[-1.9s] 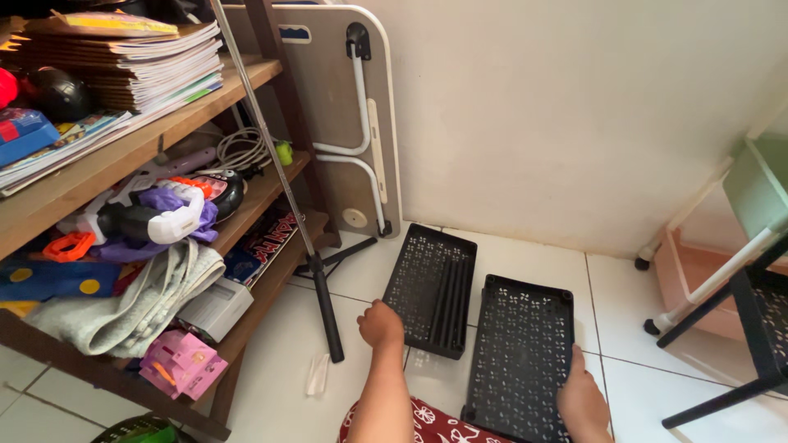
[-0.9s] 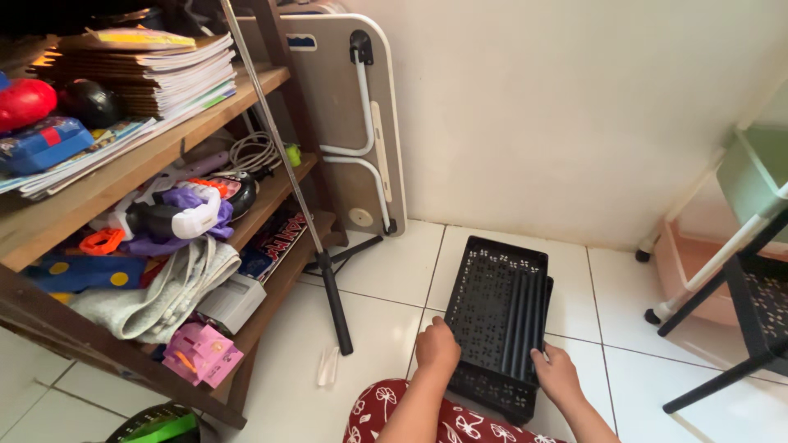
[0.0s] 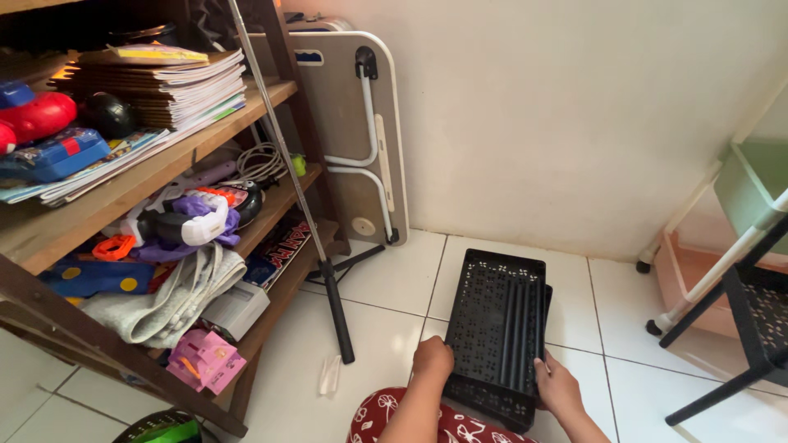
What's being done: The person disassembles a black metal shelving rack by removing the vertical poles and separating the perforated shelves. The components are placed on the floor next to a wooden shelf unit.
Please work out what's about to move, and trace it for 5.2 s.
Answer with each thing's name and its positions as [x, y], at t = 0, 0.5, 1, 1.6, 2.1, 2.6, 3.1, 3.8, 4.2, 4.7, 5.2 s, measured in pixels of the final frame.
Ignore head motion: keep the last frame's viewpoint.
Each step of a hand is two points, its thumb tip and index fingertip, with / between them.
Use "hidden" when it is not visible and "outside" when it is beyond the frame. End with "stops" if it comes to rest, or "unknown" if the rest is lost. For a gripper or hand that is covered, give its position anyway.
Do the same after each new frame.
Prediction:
black perforated shelf tray with poles: [496, 321] [489, 317] [488, 315] [453, 314] [412, 295] [410, 284] [381, 293] stops
black perforated shelf tray: [492, 404] [492, 404] [492, 404] [452, 385] [410, 357] [406, 343] hidden hidden hidden hidden hidden
folded grey cloth: [169, 299] [169, 299] [169, 299] [169, 299] [169, 299] [169, 299] [169, 299] [169, 299] [169, 299] [187, 272] [195, 302]
white and orange toy gun: [169, 224] [169, 224] [169, 224] [169, 224] [169, 224] [169, 224] [169, 224] [169, 224] [169, 224] [169, 224] [193, 231]
left hand: [447, 345]/[441, 349] [442, 337]/[436, 346] [441, 335]/[434, 345] [404, 341]/[401, 343] [365, 318]/[365, 319] [367, 309]/[354, 304] [366, 318]/[361, 304] [191, 291]/[190, 286] [206, 288]/[194, 272] [181, 273]/[165, 248] [187, 263]/[184, 228]
right hand: [537, 359]/[541, 348] [527, 358]/[530, 360] [524, 359]/[528, 356] [485, 358]/[490, 353] [445, 334]/[449, 330] [436, 324]/[445, 316] [389, 332]/[396, 296] [238, 319]/[215, 273] [224, 318]/[185, 270] [216, 315]/[201, 281] [238, 302]/[219, 284]

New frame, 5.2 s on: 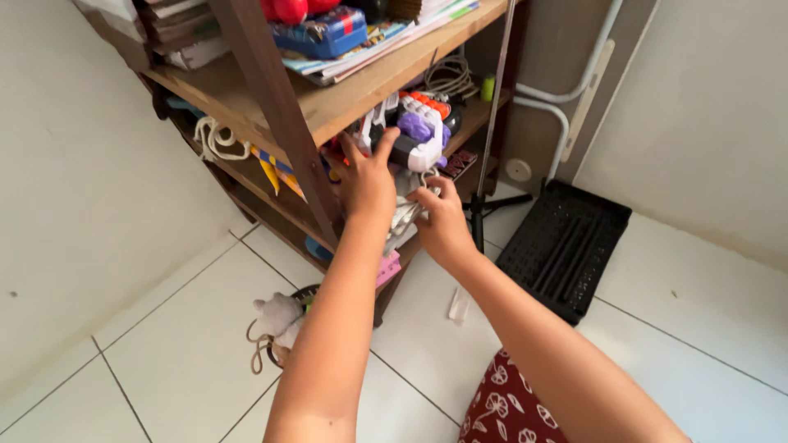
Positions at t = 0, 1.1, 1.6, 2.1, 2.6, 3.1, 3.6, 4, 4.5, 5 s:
black perforated shelf tray with poles: [564, 250] [564, 250] [564, 250] [564, 250] [606, 251] [570, 261] [584, 251] stops
folded grey cloth: [406, 209] [604, 201] [669, 247] [721, 310] [701, 344] [715, 351] [728, 357] stops
white and orange toy gun: [394, 135] [452, 183] stops
left hand: [384, 166]/[391, 129] [510, 177]/[487, 164] [646, 238]/[626, 218] [687, 300]/[680, 280] [543, 248]/[514, 234] [530, 260]/[519, 265] [614, 243]/[612, 231] [622, 250]/[624, 239] stops
right hand: [422, 220]/[412, 197] [640, 203]/[660, 187] [678, 257]/[703, 235] outside/[770, 320] [684, 337]/[728, 333] [679, 330]/[722, 324] [666, 295]/[663, 293] [634, 273]/[629, 265] [633, 271]/[628, 271] [630, 274]/[632, 272]

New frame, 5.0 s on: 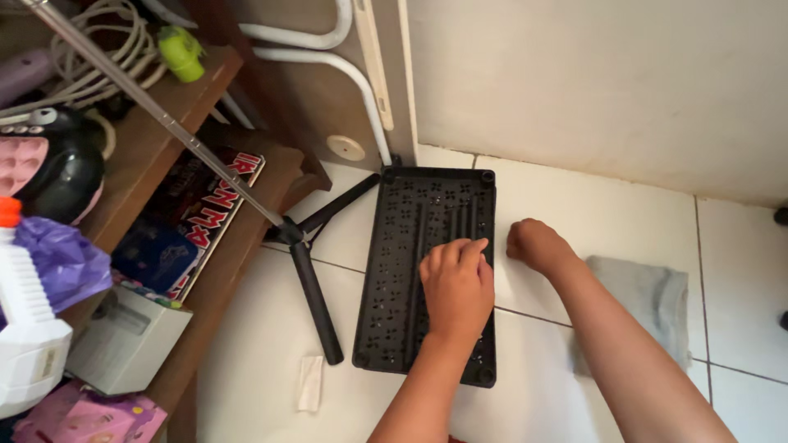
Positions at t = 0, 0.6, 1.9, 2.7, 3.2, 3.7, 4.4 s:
small white wrapper: [310, 383] [310, 383] [310, 383] [261, 418] outside outside hidden
left hand: [482, 259]/[484, 243] [368, 272]/[368, 261] [241, 386]/[244, 369] [312, 401]/[305, 363] outside outside outside
right hand: [512, 250]/[515, 244] [399, 271]/[395, 268] [245, 266]/[248, 264] [319, 299]/[320, 291] [292, 391]/[289, 386] [311, 402]/[310, 393] [297, 372]/[315, 365]

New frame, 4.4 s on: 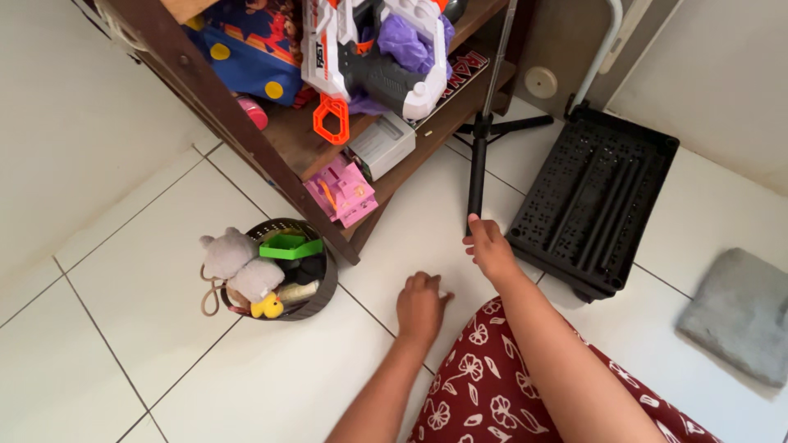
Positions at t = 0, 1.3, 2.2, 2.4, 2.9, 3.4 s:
folded grey cloth: [739, 316] [739, 316] [739, 316] [763, 302] [712, 207] [387, 351]
left hand: [447, 296]/[438, 282] [452, 201]/[450, 181] [454, 121]/[455, 118] [459, 122]/[461, 114] [585, 195]/[577, 147] [425, 390]/[432, 345]
right hand: [473, 217]/[471, 227] [480, 207]/[460, 215] [673, 218]/[698, 216] [677, 279]/[757, 272] [708, 234]/[719, 222] [618, 236]/[654, 234]

